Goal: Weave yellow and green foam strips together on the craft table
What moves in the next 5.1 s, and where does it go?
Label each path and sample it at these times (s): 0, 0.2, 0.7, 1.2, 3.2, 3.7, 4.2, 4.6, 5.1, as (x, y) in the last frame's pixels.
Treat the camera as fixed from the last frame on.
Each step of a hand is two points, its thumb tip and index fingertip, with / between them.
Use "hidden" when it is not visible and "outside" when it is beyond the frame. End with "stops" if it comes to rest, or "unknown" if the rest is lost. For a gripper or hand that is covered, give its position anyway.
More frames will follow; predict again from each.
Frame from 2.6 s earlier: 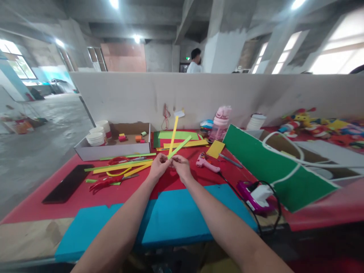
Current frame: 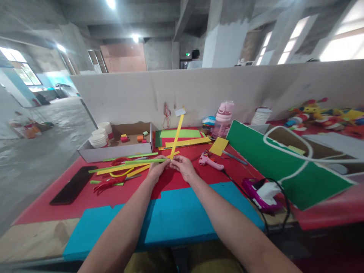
joined yellow and green foam strips: (171, 157) (171, 157) (170, 159) (170, 159) (206, 81) (205, 102) (170, 127) (164, 152) (172, 159)
left hand: (171, 159)/(169, 161) (171, 159)/(169, 161) (171, 159)/(168, 162) (171, 159)/(167, 162) (207, 85)/(206, 85) (209, 104)/(203, 103) (171, 128)/(166, 130) (167, 153)/(163, 157) (172, 159)/(170, 163)

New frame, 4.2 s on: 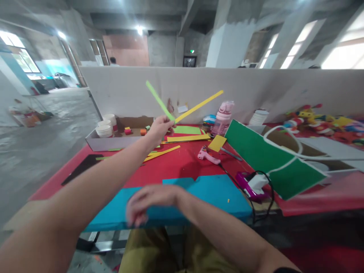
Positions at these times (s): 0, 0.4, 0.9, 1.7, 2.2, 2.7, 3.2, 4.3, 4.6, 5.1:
joined yellow and green foam strips: (175, 121) (167, 145) (173, 151) (172, 151) (172, 153) (175, 150) (174, 151) (170, 156) (170, 156) (176, 151)
left hand: (176, 122)/(172, 123) (170, 146)/(166, 149) (174, 151)/(172, 155) (173, 152)/(170, 155) (174, 154)/(171, 156) (176, 154)/(173, 153) (174, 152)/(171, 154) (174, 152)/(171, 156) (173, 151)/(170, 155) (175, 155)/(175, 155)

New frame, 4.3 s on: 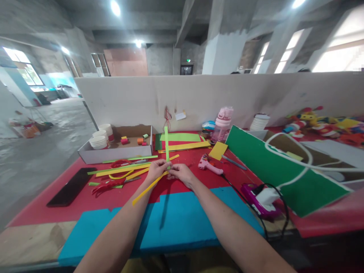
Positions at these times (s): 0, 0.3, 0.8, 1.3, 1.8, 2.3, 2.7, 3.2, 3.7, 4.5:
joined yellow and green foam strips: (168, 168) (168, 168) (175, 162) (171, 163) stops
right hand: (166, 171)/(167, 171) (167, 170)/(168, 172) (174, 161)/(176, 161) (172, 162)/(172, 164) (171, 163)/(174, 164) (170, 164)/(173, 165) (171, 163)/(172, 166) (170, 165)/(170, 165) (170, 164)/(171, 164) (172, 162)/(174, 164)

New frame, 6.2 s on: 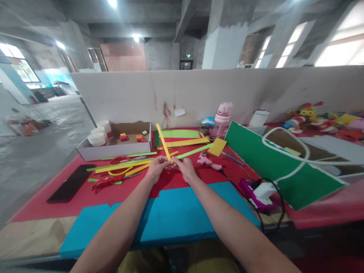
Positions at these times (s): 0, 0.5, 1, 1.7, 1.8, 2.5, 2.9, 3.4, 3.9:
joined yellow and green foam strips: (171, 159) (170, 159) (169, 162) (170, 158) (171, 157) (172, 163) (173, 156) (181, 153) (179, 159)
left hand: (172, 161)/(168, 161) (171, 162)/(167, 161) (171, 162)/(167, 159) (171, 160)/(167, 161) (171, 161)/(168, 162) (163, 163)/(170, 156) (168, 163)/(171, 156) (167, 165)/(174, 157) (172, 163)/(171, 157)
right hand: (172, 157)/(173, 163) (171, 160)/(172, 161) (170, 160)/(172, 161) (171, 158)/(172, 159) (171, 158)/(173, 158) (172, 161)/(171, 160) (176, 157)/(176, 154) (181, 152)/(185, 151) (174, 160)/(175, 157)

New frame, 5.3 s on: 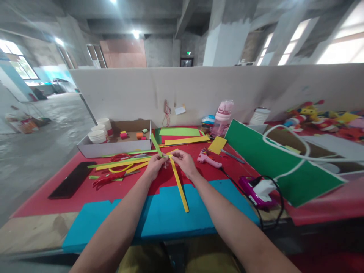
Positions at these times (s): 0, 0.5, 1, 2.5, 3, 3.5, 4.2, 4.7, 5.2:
joined yellow and green foam strips: (169, 157) (171, 157) (172, 158) (172, 159) (153, 149) (173, 155) stops
left hand: (170, 156)/(168, 159) (172, 158)/(170, 160) (172, 158)/(170, 160) (170, 160)/(169, 162) (154, 151)/(154, 152) (172, 157)/(171, 158) (170, 156)/(167, 158) (173, 158)/(170, 158) (172, 158)/(169, 159)
right hand: (171, 157)/(171, 154) (172, 157)/(173, 154) (172, 156)/(172, 156) (172, 158)/(174, 155) (183, 151)/(182, 151) (173, 154)/(174, 155) (170, 158)/(174, 159) (173, 155)/(176, 156) (172, 157)/(175, 156)

